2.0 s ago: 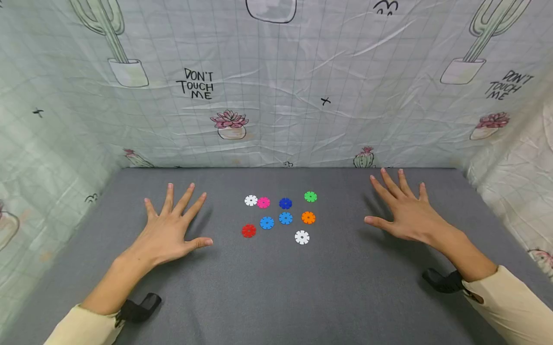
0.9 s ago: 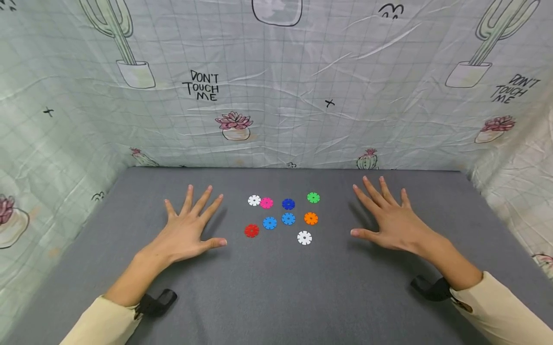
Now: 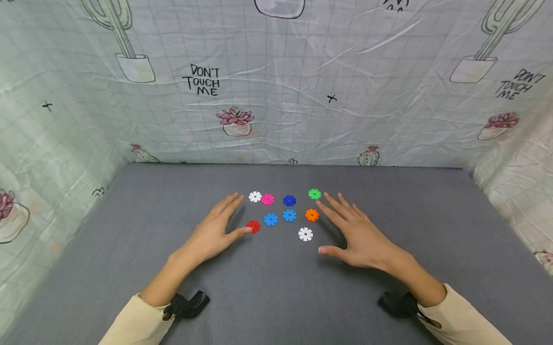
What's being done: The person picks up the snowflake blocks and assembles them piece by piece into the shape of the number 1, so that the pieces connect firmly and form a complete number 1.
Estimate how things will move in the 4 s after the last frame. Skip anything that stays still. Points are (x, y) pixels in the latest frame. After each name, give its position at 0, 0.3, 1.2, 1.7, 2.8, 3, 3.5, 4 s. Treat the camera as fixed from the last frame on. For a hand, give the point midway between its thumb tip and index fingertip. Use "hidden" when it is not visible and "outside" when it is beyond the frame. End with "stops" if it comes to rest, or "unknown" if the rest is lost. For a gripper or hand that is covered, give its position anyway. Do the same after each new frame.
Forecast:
red snowflake block: (253, 227) (253, 227) (252, 226) (253, 226) (277, 241) stops
white snowflake block: (305, 234) (305, 234) (306, 232) (306, 233) (295, 238) (294, 240) stops
left hand: (244, 214) (250, 216) (254, 227) (253, 225) (275, 240) (276, 242) (277, 246) (278, 249)
right hand: (318, 226) (305, 227) (302, 234) (302, 234) (293, 236) (292, 239) stops

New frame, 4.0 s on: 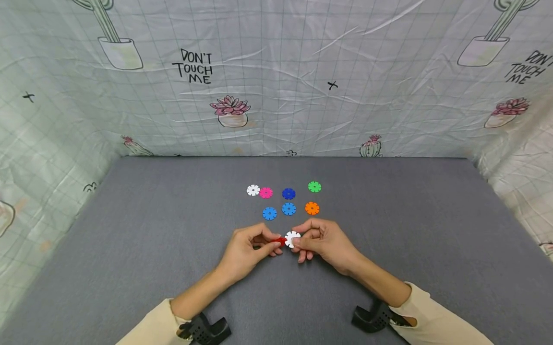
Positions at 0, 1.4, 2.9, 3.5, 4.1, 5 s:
red snowflake block: (278, 241) (276, 238) (270, 236) stops
white snowflake block: (292, 240) (288, 240) (282, 237) stops
right hand: (290, 239) (289, 238) (307, 216) (314, 202) (311, 207) (311, 209)

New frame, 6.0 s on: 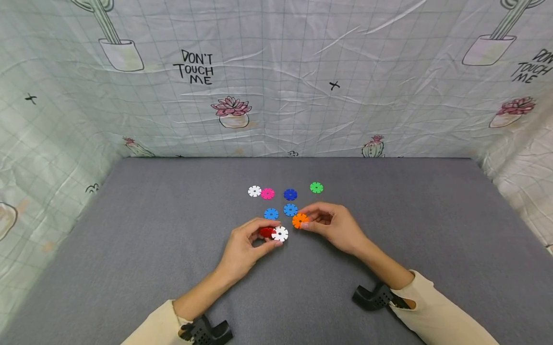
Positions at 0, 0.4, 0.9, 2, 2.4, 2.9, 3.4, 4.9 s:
white snowflake block: (280, 234) (279, 234) (279, 233) (277, 236) (277, 236) (276, 231) (274, 236) (267, 234)
orange snowflake block: (300, 220) (296, 227) (294, 229) (290, 233) (290, 235) (289, 231) (286, 234) (278, 232)
right hand: (299, 220) (296, 227) (294, 230) (288, 236) (286, 238) (287, 234) (286, 235) (290, 213)

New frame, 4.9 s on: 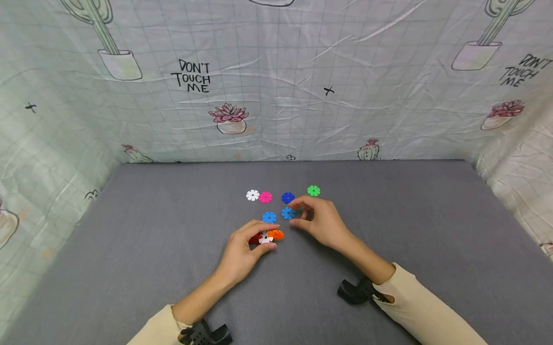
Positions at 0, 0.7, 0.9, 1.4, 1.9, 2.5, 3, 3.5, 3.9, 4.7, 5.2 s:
light blue snowflake block: (288, 213) (288, 213) (288, 213) (288, 214) (291, 219) (291, 230) (290, 233) (290, 236) stops
right hand: (288, 216) (287, 212) (286, 212) (286, 213) (289, 218) (290, 229) (289, 233) (288, 237) (287, 237) (285, 239) (285, 235)

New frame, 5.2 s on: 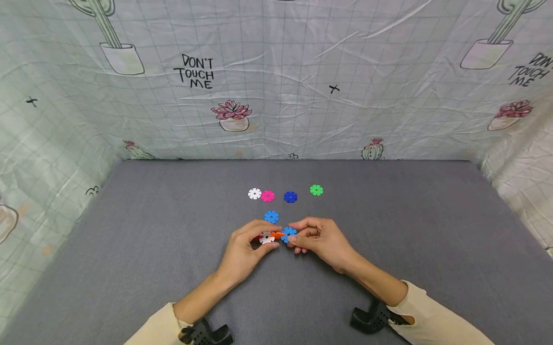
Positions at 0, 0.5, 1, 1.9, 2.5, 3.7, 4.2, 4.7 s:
white snowflake block: (267, 238) (263, 239) (262, 239) (257, 241) (255, 242) (258, 248) stops
orange snowflake block: (277, 235) (274, 236) (272, 237) (267, 237) (265, 237) (269, 245) stops
light blue snowflake block: (289, 235) (286, 235) (283, 237) (278, 237) (275, 236) (281, 247) stops
right hand: (288, 234) (287, 233) (286, 238) (287, 233) (278, 212) (269, 215) (270, 215) (279, 213)

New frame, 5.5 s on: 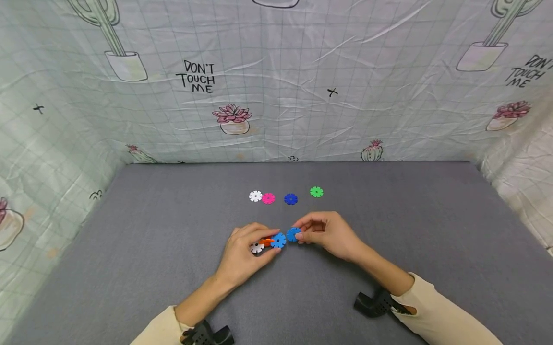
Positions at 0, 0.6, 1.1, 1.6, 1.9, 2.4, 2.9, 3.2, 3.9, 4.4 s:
light blue snowflake block: (294, 235) (291, 238) (289, 239) (288, 242) (288, 243) (288, 242) (284, 238) (283, 238) stops
right hand: (294, 234) (293, 237) (291, 241) (290, 245) (291, 247) (289, 246) (287, 241) (286, 241) (297, 220) (314, 190)

